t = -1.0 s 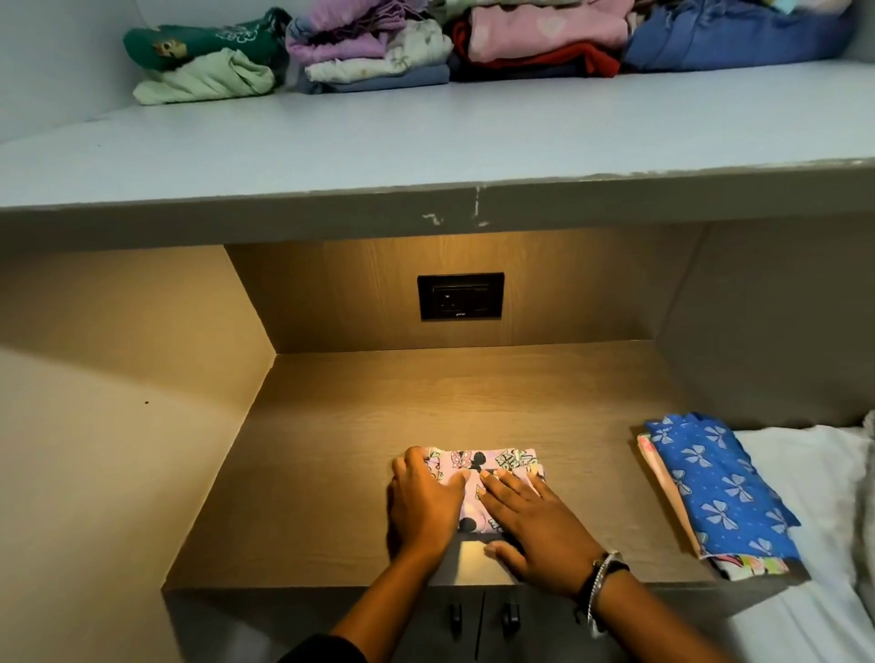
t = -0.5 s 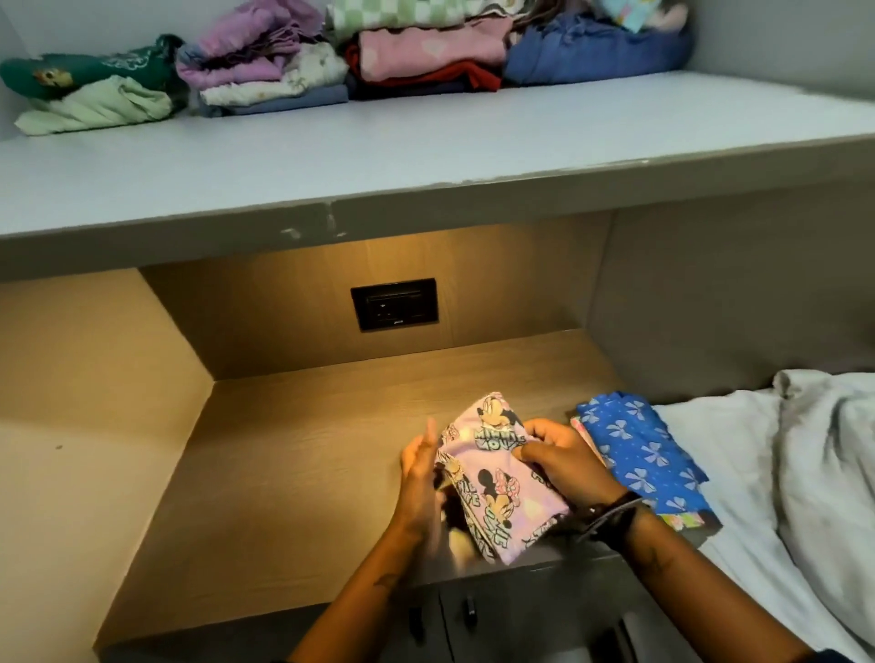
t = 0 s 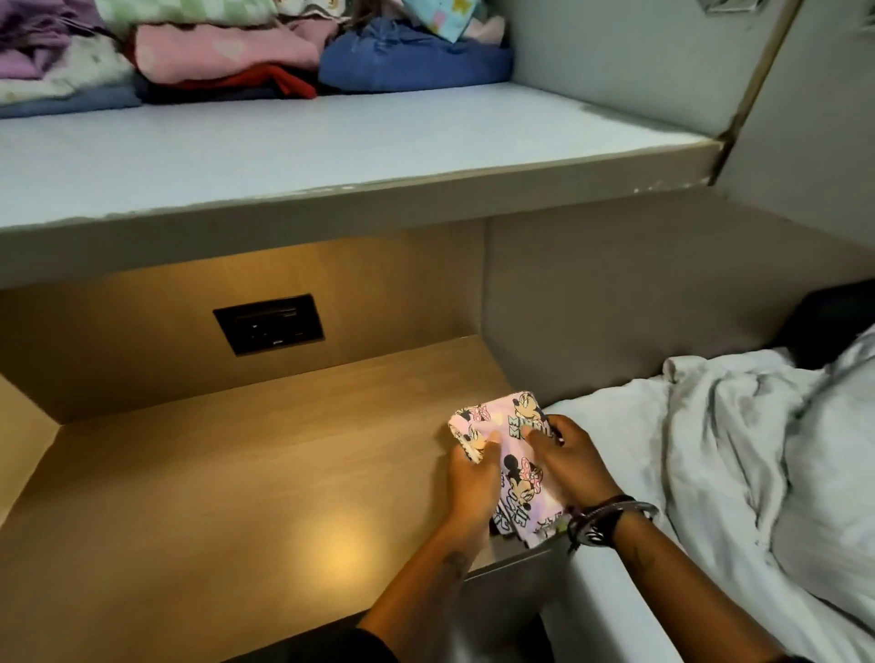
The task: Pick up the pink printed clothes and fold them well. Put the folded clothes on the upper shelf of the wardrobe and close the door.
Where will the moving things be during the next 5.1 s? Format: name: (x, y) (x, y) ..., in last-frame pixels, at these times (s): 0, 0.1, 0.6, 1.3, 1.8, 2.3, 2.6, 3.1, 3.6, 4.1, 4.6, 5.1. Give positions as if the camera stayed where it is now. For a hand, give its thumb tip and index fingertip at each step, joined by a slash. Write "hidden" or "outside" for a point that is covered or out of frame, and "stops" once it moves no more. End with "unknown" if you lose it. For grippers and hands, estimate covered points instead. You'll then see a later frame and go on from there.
pink cartoon-print garment: (513, 462) (513, 460) (515, 499) (519, 44) outside outside outside hidden hidden hidden hidden hidden
blue floral folded clothes stack: (523, 515) (525, 525) (538, 578) (607, 464) (471, 70) (499, 50) (486, 20) hidden hidden hidden hidden hidden
left hand: (498, 435)/(493, 430) (507, 442)/(481, 439) (524, 485)/(537, 502) unknown
right hand: (524, 429)/(523, 435) (517, 444)/(533, 436) (520, 492)/(524, 505) unknown

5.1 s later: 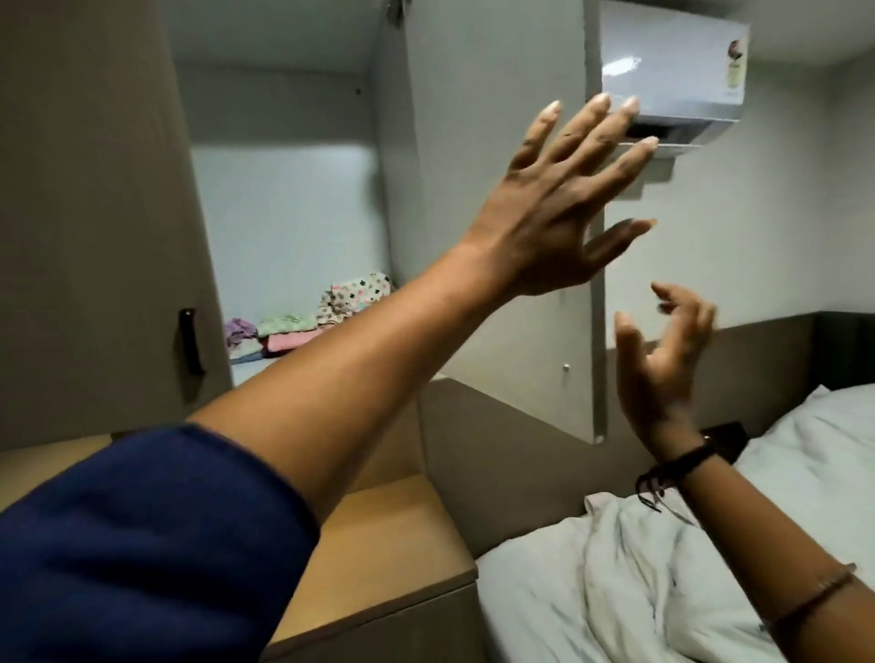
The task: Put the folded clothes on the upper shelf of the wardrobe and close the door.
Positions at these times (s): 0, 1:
grey-brown wardrobe door with black handle: (506, 191) (344, 246)
left hand: (642, 223)/(643, 141) (232, 286)/(206, 236)
right hand: (615, 314)/(635, 296) (213, 385)/(262, 316)

